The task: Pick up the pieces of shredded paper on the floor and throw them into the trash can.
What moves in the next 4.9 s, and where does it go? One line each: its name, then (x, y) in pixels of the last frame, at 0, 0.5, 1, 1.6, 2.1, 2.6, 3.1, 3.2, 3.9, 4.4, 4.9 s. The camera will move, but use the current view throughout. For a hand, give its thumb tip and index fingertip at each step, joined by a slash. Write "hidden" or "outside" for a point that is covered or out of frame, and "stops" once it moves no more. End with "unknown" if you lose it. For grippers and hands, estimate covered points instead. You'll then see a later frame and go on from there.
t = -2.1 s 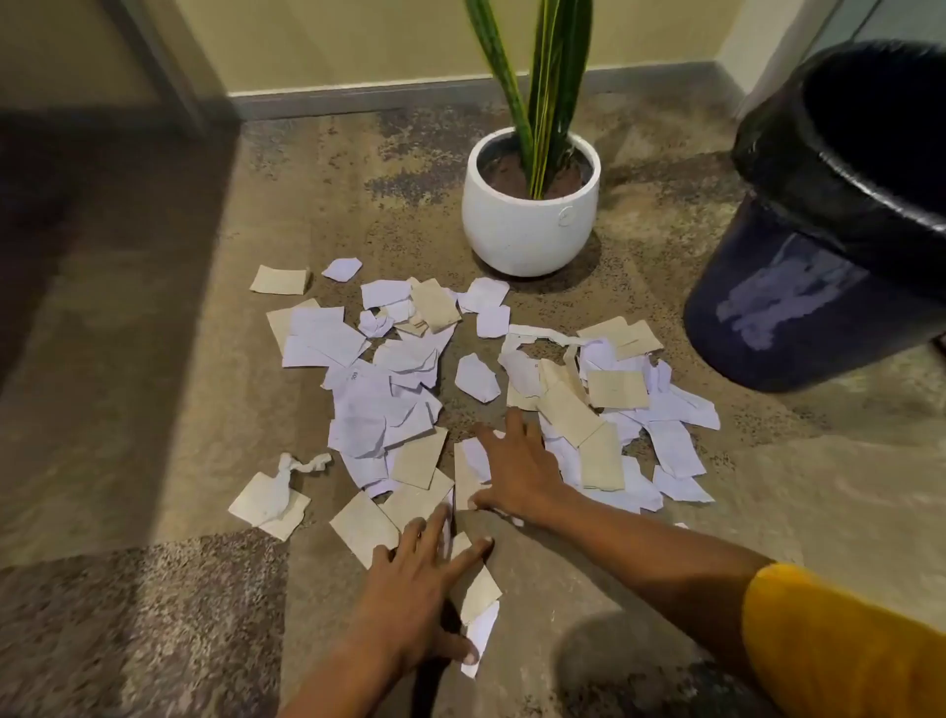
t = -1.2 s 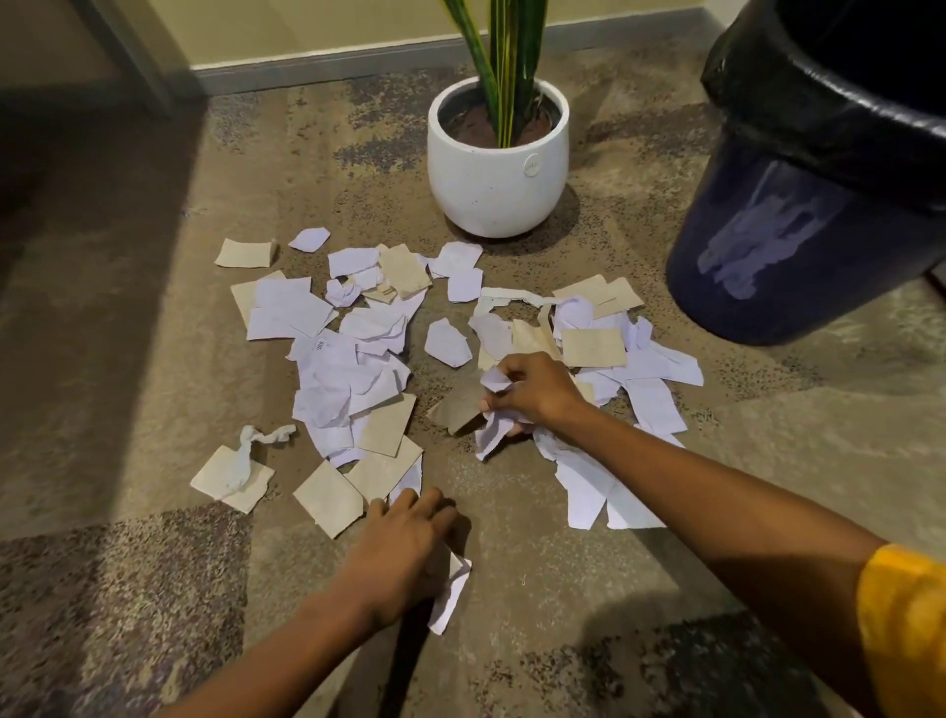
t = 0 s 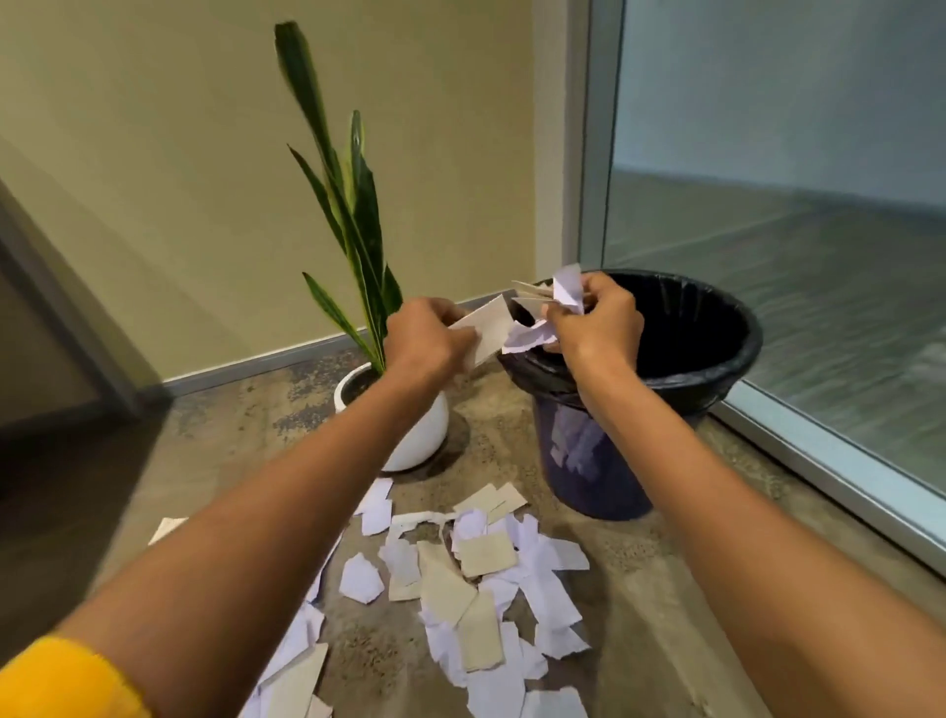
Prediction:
bunch of white and beige paper scraps: (544, 308) (577, 336) hidden hidden hidden hidden hidden hidden hidden hidden hidden
narrow white paper strip: outside outside outside outside outside (409, 616) (509, 323) (539, 316) hidden hidden hidden
bunch of white paper scraps: hidden hidden hidden hidden (491, 626) (469, 552) (562, 311) (583, 314) hidden hidden hidden
left hand: (476, 331)/(474, 326) (538, 327)/(549, 297) (483, 457)/(492, 435) outside/(416, 695) outside (406, 589)/(408, 591) (486, 292)/(483, 301) (521, 297)/(525, 309) (481, 495)/(482, 479) (464, 667)/(508, 623) (472, 664)/(497, 631)
right hand: (554, 304)/(565, 294) (577, 331)/(622, 274) (490, 390)/(481, 376) (475, 679)/(502, 609) (486, 670)/(488, 606) (487, 567)/(488, 536) (561, 321)/(575, 308) (584, 327)/(600, 312) (525, 468)/(517, 457) (543, 671)/(527, 574) (558, 622)/(530, 591)

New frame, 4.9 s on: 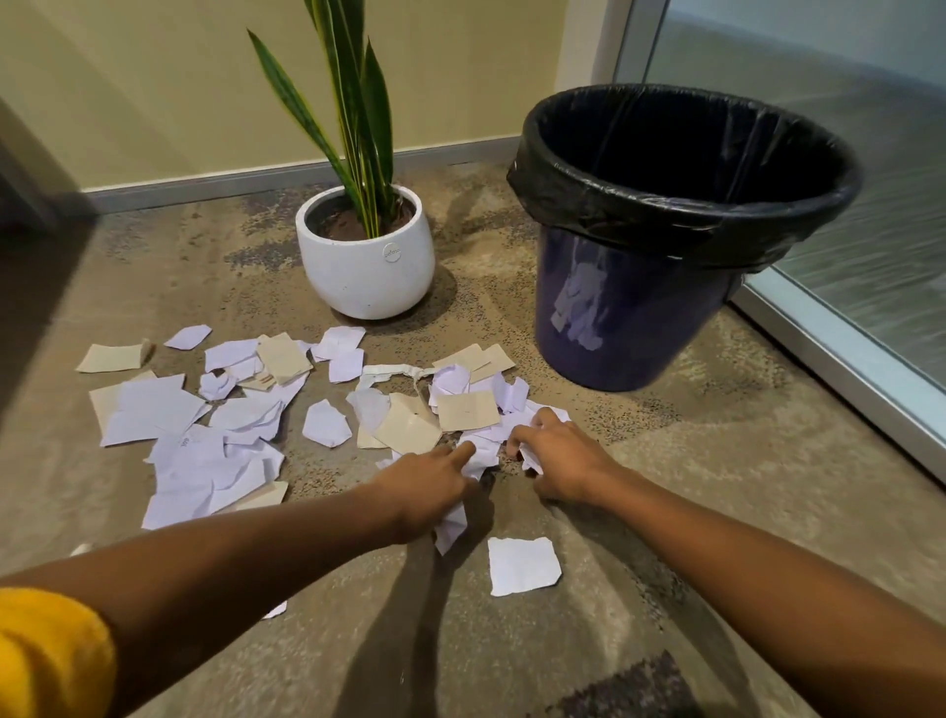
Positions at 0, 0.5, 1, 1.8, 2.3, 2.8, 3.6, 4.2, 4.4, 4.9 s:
bunch of white and beige paper scraps: (452, 511) (430, 423) (442, 377) (656, 133) hidden hidden hidden hidden hidden hidden
bunch of white paper scraps: (529, 453) (527, 410) (542, 253) (666, 184) hidden hidden hidden hidden hidden hidden
squarish white paper scrap: (523, 565) (523, 565) (523, 565) (523, 565) (523, 565) (523, 565) (481, 500) (454, 459) (467, 422) (545, 210)
bunch of white paper scraps: hidden hidden hidden (442, 486) (442, 486) (442, 486) (434, 477) (414, 479) (399, 444) (453, 196)
left hand: (444, 511)/(473, 484) (435, 408)/(435, 399) (415, 357)/(443, 331) (631, 155)/(610, 87) (524, 254)/(527, 241) (462, 479)/(462, 416) (430, 473)/(437, 448) (418, 455)/(423, 444) (404, 431)/(404, 415) (449, 185)/(439, 173)
right hand: (538, 480)/(511, 450) (526, 391)/(523, 385) (539, 240)/(541, 228) (692, 141)/(700, 129) (591, 254)/(579, 250) (517, 592)/(500, 504) (485, 428)/(482, 413) (453, 467)/(450, 438) (466, 432)/(468, 424) (522, 220)/(518, 225)

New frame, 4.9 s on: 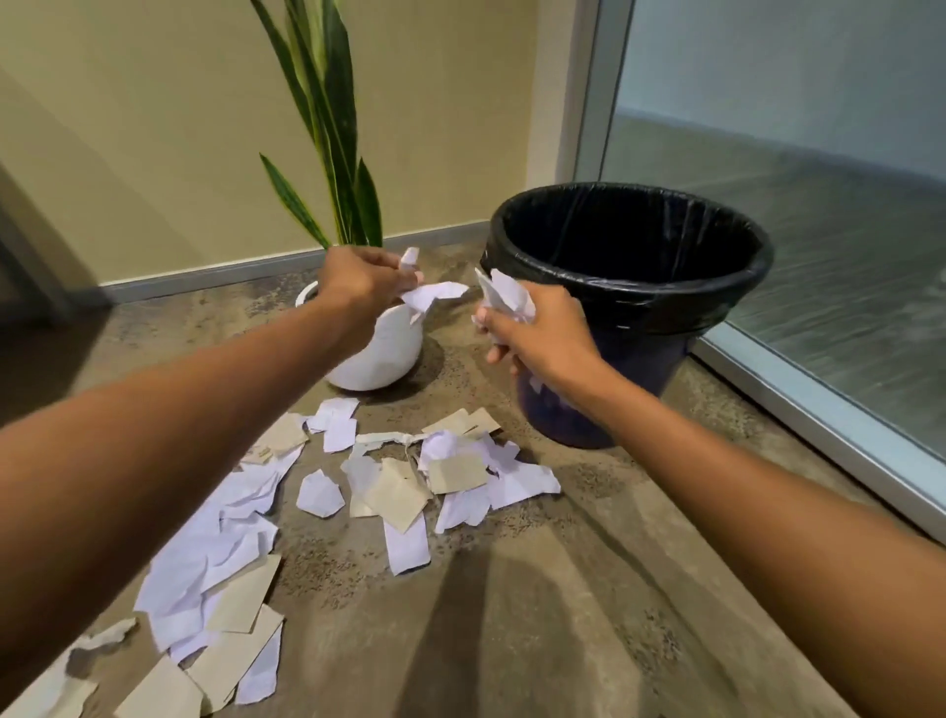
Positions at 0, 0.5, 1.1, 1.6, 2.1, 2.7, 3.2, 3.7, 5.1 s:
squarish white paper scrap: (506, 295) (639, 214) hidden hidden hidden hidden hidden hidden hidden
bunch of white paper scraps: (426, 290) (592, 213) hidden hidden hidden hidden hidden hidden hidden
folded beige paper scrap: (393, 491) (393, 491) (393, 491) (393, 491) (397, 481) (401, 470) (375, 384) (366, 263) hidden
rectangular beige paper scrap: (457, 472) (457, 472) (457, 472) (457, 472) (457, 472) (457, 475) (437, 401) (469, 202) hidden
left hand: (426, 276)/(418, 267) (577, 205)/(568, 199) (497, 252)/(515, 244) (406, 437)/(416, 419) (409, 506)/(436, 466) (386, 454)/(401, 448) (380, 367)/(369, 374) (361, 255)/(354, 268) (389, 553)/(419, 507)
right hand: (488, 303)/(485, 306) (589, 246)/(623, 214) (561, 253)/(562, 227) (444, 459)/(439, 429) (461, 496)/(460, 441) (489, 479)/(481, 476) (460, 372)/(457, 383) (479, 164)/(486, 155) (502, 511)/(473, 433)

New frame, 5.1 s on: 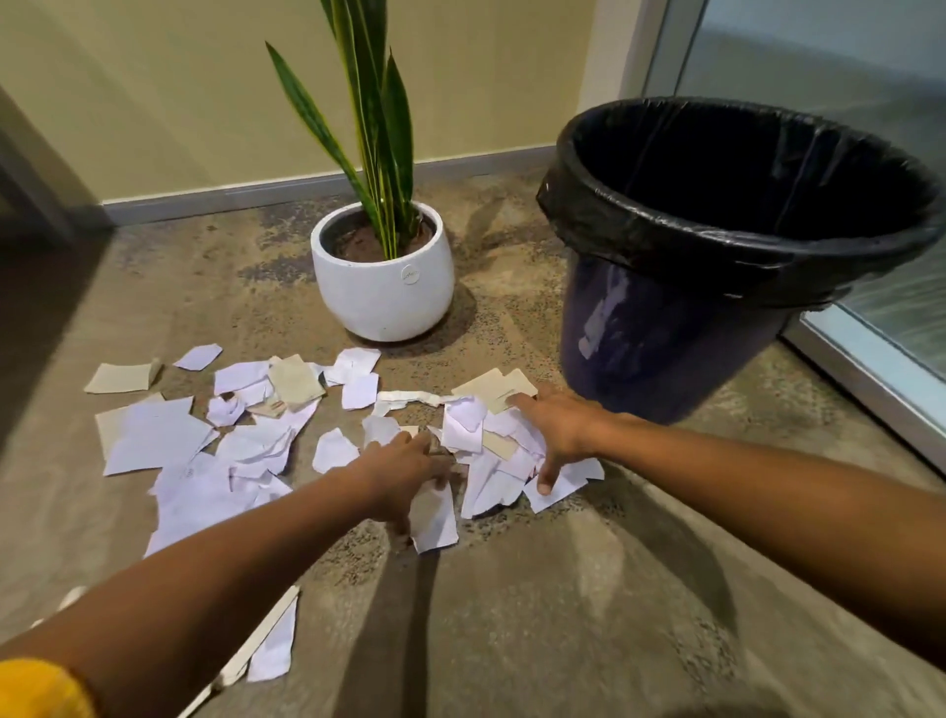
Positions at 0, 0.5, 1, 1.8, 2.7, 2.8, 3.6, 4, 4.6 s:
beige paper scrap: hidden (410, 485) (419, 383) (615, 140) hidden hidden hidden hidden hidden
folded white paper scrap: hidden (532, 455) (496, 388) (712, 140) hidden hidden hidden hidden hidden
rectangular white paper scrap: (433, 518) (433, 518) (433, 518) (433, 518) (433, 518) (433, 518) (433, 518) (444, 517) (485, 299)
bunch of white paper scraps: (562, 481) (562, 481) (562, 481) (562, 481) (562, 481) (562, 481) (536, 525) (536, 497) (535, 313)
left hand: (414, 529)/(447, 479) (414, 467)/(420, 459) (423, 360)/(412, 359) (591, 120)/(591, 135) (472, 420)/(471, 403) (448, 480)/(454, 434) (441, 517)/(464, 480) (441, 560)/(461, 488) (487, 279)/(476, 277)
right hand: (541, 493)/(510, 400) (549, 484)/(528, 446) (497, 404)/(499, 393) (696, 159)/(715, 146) (501, 348)/(498, 343) (508, 424)/(504, 406) (504, 516)/(486, 479) (502, 479)/(498, 466) (499, 293)/(512, 280)

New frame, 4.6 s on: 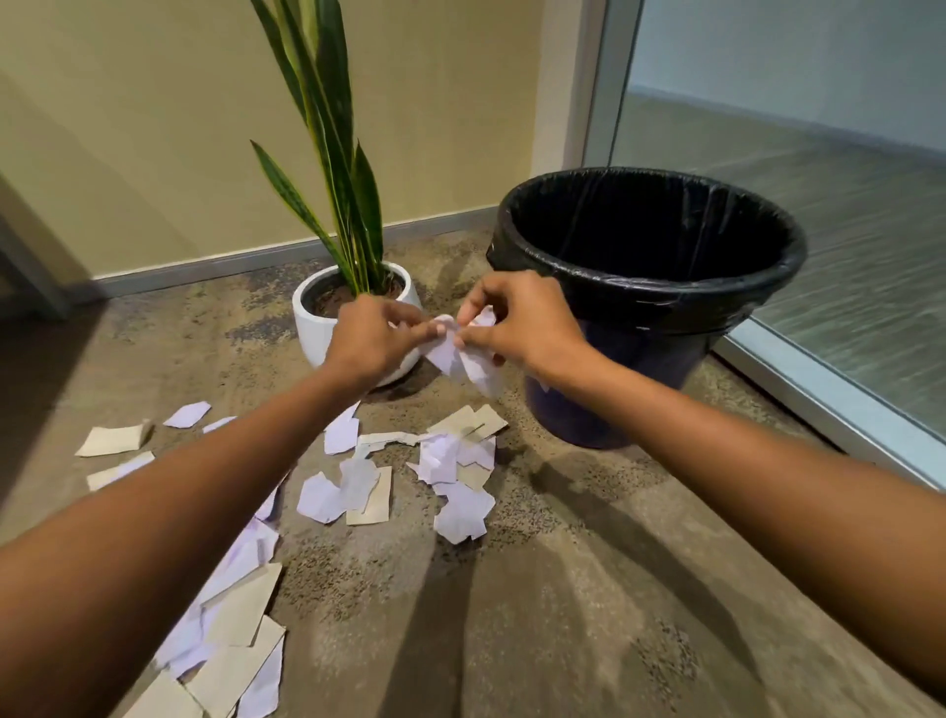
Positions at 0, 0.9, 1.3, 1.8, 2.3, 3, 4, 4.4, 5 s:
bunch of white paper scraps: (479, 352) (600, 245) hidden hidden hidden hidden hidden hidden hidden
bunch of white and beige paper scraps: (365, 490) (365, 490) (365, 490) (365, 490) (369, 490) (373, 361) hidden hidden hidden
bunch of white paper scraps: (438, 457) (438, 457) (438, 457) (438, 457) (433, 459) (433, 347) hidden hidden hidden
twisted white paper strip: (387, 440) (387, 440) (387, 440) (387, 440) (387, 440) (387, 440) (387, 440) (387, 440) (438, 460)
left hand: (443, 327)/(435, 325) (558, 228)/(556, 199) (456, 307)/(457, 303) (391, 495)/(398, 437) (379, 507)/(388, 483) (381, 330)/(366, 342) (543, 214)/(537, 213) (445, 337)/(448, 340) (448, 497)/(441, 432)
right hand: (450, 338)/(459, 327) (584, 205)/(597, 187) (458, 284)/(446, 278) (432, 488)/(434, 416) (430, 465)/(435, 447) (431, 333)/(436, 328) (589, 211)/(581, 197) (451, 309)/(438, 302) (449, 494)/(443, 430)

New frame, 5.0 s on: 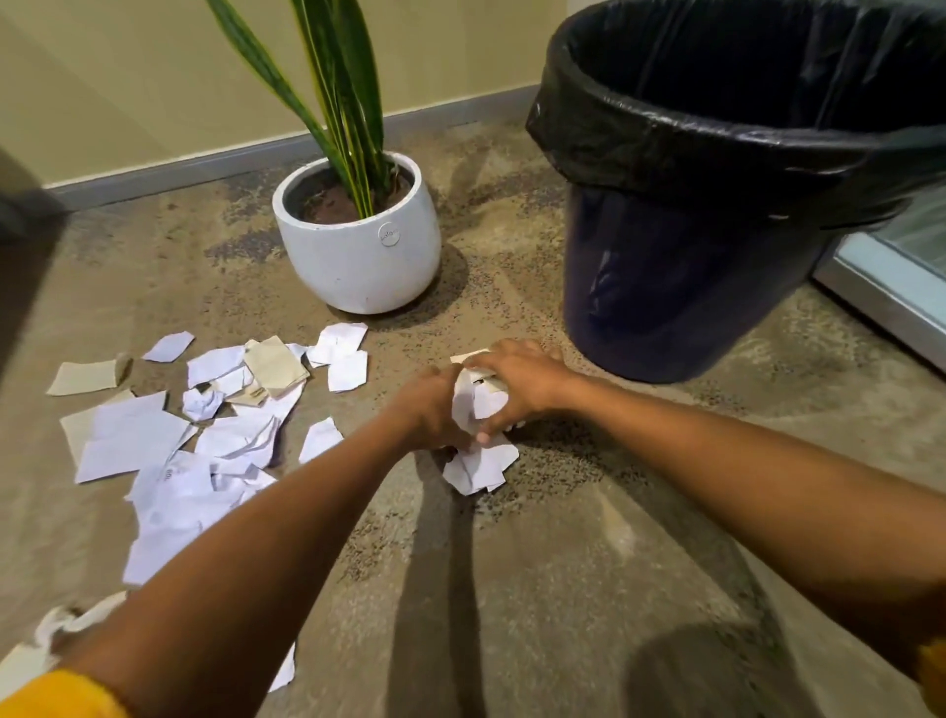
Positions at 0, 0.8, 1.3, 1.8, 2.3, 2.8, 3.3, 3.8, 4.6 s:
twisted white paper strip: (464, 400) (438, 357) (497, 17) outside (703, 18) hidden hidden hidden hidden
bunch of white paper scraps: (489, 400) (498, 337) (570, 53) (712, 86) hidden hidden hidden hidden hidden
pair of beige paper scraps: (502, 366) (502, 366) (502, 366) (502, 366) (502, 366) (502, 366) (484, 371) (492, 370) (501, 139)
small white paper scrap: hidden (484, 468) (484, 468) (484, 468) (484, 468) (484, 468) (484, 468) (464, 445) (418, 146)
left hand: (477, 442)/(465, 365) (430, 354)/(424, 343) (469, 81)/(466, 70) (639, 42)/(636, 12) (606, 71)/(620, 31) (492, 114)/(531, 80) (470, 424)/(466, 373) (461, 431)/(469, 416) (427, 156)/(434, 172)
right hand: (478, 438)/(467, 363) (499, 323)/(509, 321) (594, 16)/(599, 4) outside outside (543, 109)/(533, 96) (484, 368)/(472, 347) (500, 376)/(490, 360) (497, 128)/(501, 128)

